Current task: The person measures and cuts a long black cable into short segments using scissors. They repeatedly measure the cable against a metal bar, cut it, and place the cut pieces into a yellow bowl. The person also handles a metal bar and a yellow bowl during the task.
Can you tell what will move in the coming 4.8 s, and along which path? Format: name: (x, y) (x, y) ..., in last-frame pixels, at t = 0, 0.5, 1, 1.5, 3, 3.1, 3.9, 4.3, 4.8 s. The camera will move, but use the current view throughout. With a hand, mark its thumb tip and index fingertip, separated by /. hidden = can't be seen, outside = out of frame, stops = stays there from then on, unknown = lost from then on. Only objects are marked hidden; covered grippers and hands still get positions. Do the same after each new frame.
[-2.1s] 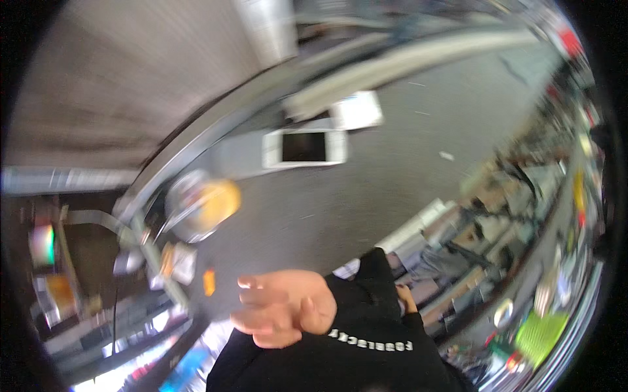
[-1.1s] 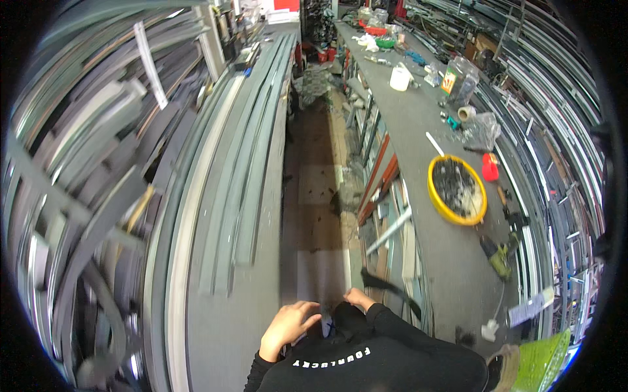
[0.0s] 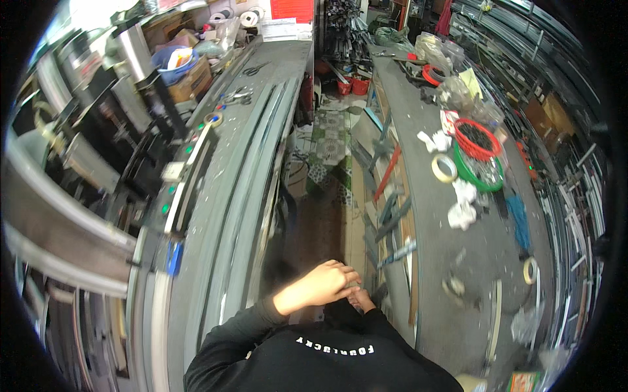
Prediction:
bunch of thin grey cords: hidden hidden hidden (254, 44) (285, 33) (285, 33) (294, 47) (296, 47) (275, 23)
left hand: (356, 289)/(357, 281) (311, 118)/(312, 121) (276, 60)/(276, 63) (256, 47)/(250, 48) (277, 64)/(282, 68) (275, 65)/(280, 70) (264, 72)/(258, 83) (264, 60)/(267, 60) (231, 9)/(226, 9)
right hand: (349, 289)/(348, 293) (328, 128)/(324, 131) (295, 46)/(292, 49) (262, 41)/(261, 42) (285, 39)/(287, 42) (285, 40)/(287, 42) (291, 37)/(293, 41) (290, 36)/(292, 40) (286, 35)/(287, 39)

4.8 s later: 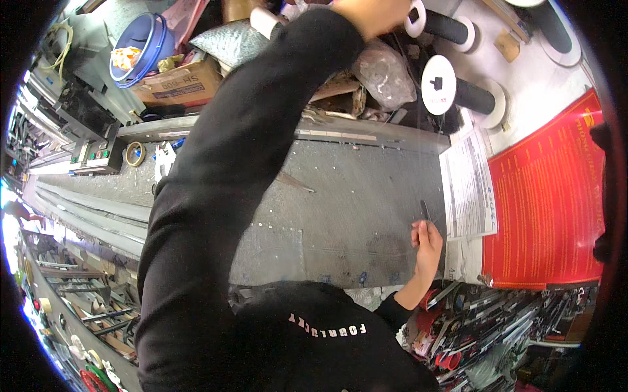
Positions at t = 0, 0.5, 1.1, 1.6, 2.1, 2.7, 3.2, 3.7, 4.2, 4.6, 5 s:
bunch of thin grey cords: (421, 186) (346, 266) (285, 255) (295, 256) (260, 276) (261, 249) (256, 238) (254, 236) (256, 241) (258, 235) (264, 219)
left hand: (400, 5)/outside (317, 272)/(319, 278) (210, 243)/(203, 250) (217, 246)/(210, 251) (254, 272)/(244, 276) (257, 248)/(262, 239) (249, 235)/(255, 231) (240, 230)/(247, 229) (241, 232)/(250, 226) (249, 228)/(256, 222) (256, 216)/(260, 206)
right hand: (425, 221)/(414, 226) (384, 236)/(373, 249) (377, 224)/(368, 231) (408, 230)/(418, 228) (274, 284)/(270, 268) (270, 251)/(266, 251) (263, 238)/(260, 237) (266, 236)/(261, 237) (266, 240)/(263, 241) (270, 238)/(268, 238) (276, 224)/(274, 225)

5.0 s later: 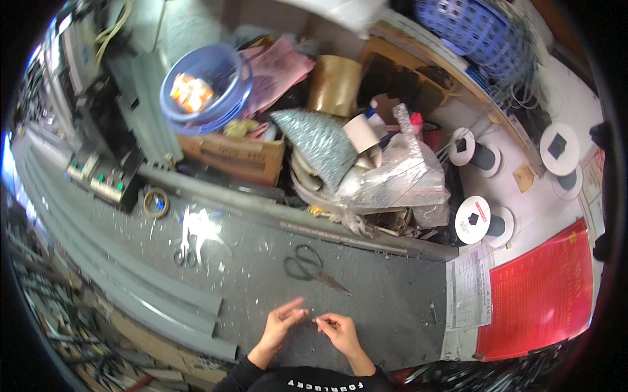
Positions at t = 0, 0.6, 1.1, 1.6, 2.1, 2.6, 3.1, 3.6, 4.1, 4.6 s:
bunch of thin grey cords: (311, 318) (307, 309) (311, 313) (317, 329) (310, 346) (296, 360) (308, 340) (313, 351) (299, 363) (301, 387)
left hand: (301, 313)/(299, 302) (303, 302)/(302, 300) (304, 306)/(303, 301) (308, 326)/(314, 318) (306, 342)/(311, 345) (274, 381)/(272, 382) (300, 347)/(301, 345) (312, 356)/(314, 356) (236, 354)/(235, 354) (161, 339)/(168, 338)
right hand: (318, 321)/(313, 321) (313, 313)/(307, 311) (318, 316)/(313, 320) (323, 335)/(318, 335) (319, 352)/(314, 352) (309, 344)/(317, 339) (313, 348)/(317, 344) (314, 358)/(316, 351) (338, 352)/(336, 355) (438, 364)/(435, 359)

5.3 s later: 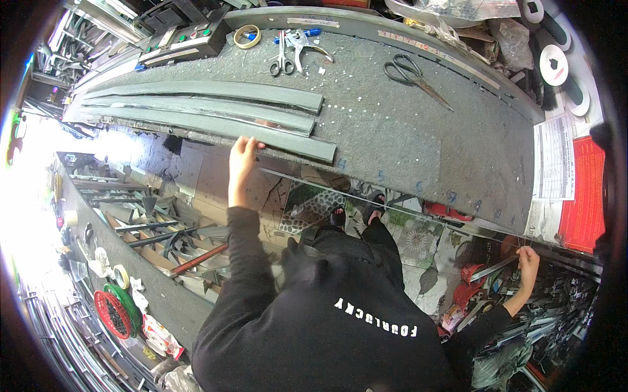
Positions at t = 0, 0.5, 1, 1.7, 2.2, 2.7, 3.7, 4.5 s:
bunch of thin grey cords: (378, 205) (300, 194) (361, 200) (409, 195) (403, 188) (303, 190) (355, 201) (392, 192)
left hand: (249, 138)/(252, 143) (224, 137)/(228, 142) (193, 135)/(193, 131) (246, 137)/(234, 131) (336, 165)/(355, 178) (229, 149)/(227, 141) (188, 130)/(181, 126) (223, 149)/(213, 146)
right hand: (519, 248)/(516, 254) (423, 272)/(419, 273) (494, 258)/(492, 261) (491, 220)/(488, 218) (433, 182)/(431, 183) (381, 224)/(380, 227) (469, 254)/(467, 255) (484, 220)/(481, 221)

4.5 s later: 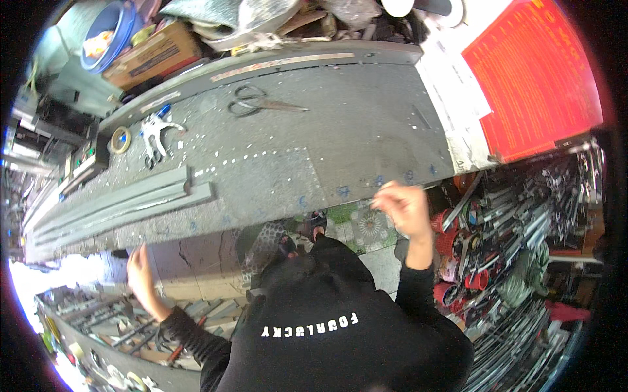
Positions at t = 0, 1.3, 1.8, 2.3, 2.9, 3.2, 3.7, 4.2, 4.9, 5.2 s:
bunch of thin grey cords: (275, 223) (214, 255) (229, 234) (253, 260) (305, 213) (295, 225) (263, 233) (232, 260) (222, 228) (220, 232)
left hand: (142, 250)/(136, 249) (157, 286)/(157, 287) (123, 258)/(123, 260) (125, 241)/(126, 242) (120, 242)/(120, 248) (133, 277)/(132, 287) (251, 234)/(268, 234) (196, 254)/(191, 256) (126, 241)/(128, 249) (133, 274)/(142, 271)
right hand: (379, 200)/(378, 203) (288, 215)/(293, 213) (434, 164)/(437, 171) (401, 254)/(400, 259) (467, 172)/(467, 176) (411, 199)/(407, 200) (273, 230)/(275, 228) (275, 255)/(279, 260) (322, 204)/(326, 203) (315, 215)/(318, 213)

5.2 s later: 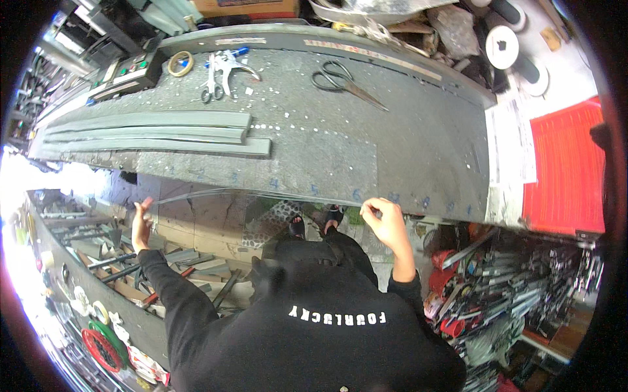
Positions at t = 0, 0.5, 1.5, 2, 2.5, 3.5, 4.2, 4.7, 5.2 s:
bunch of thin grey cords: (255, 193) (327, 194) (307, 212) (304, 156) (349, 184) (361, 212) (344, 199) (219, 245) (211, 244)
black-handled scissors with shiny blades: (212, 85) (212, 85) (224, 81) (359, 216) (364, 206) (392, 176) (315, 104) stops
left hand: (139, 203)/(150, 203) (321, 198)/(320, 186) (293, 204)/(302, 210) (290, 158)/(302, 171) (342, 188)/(336, 206) (351, 203)/(340, 221) (295, 197)/(298, 208) (57, 264)/(83, 271) (35, 268)/(42, 263)
right hand: (363, 211)/(365, 210) (330, 201)/(334, 198) (218, 82)/(224, 80) (358, 229)/(355, 230) (388, 231)/(358, 239) (419, 190)/(376, 214) (367, 186)/(362, 204) (336, 244)/(335, 249) (468, 179)/(460, 181)

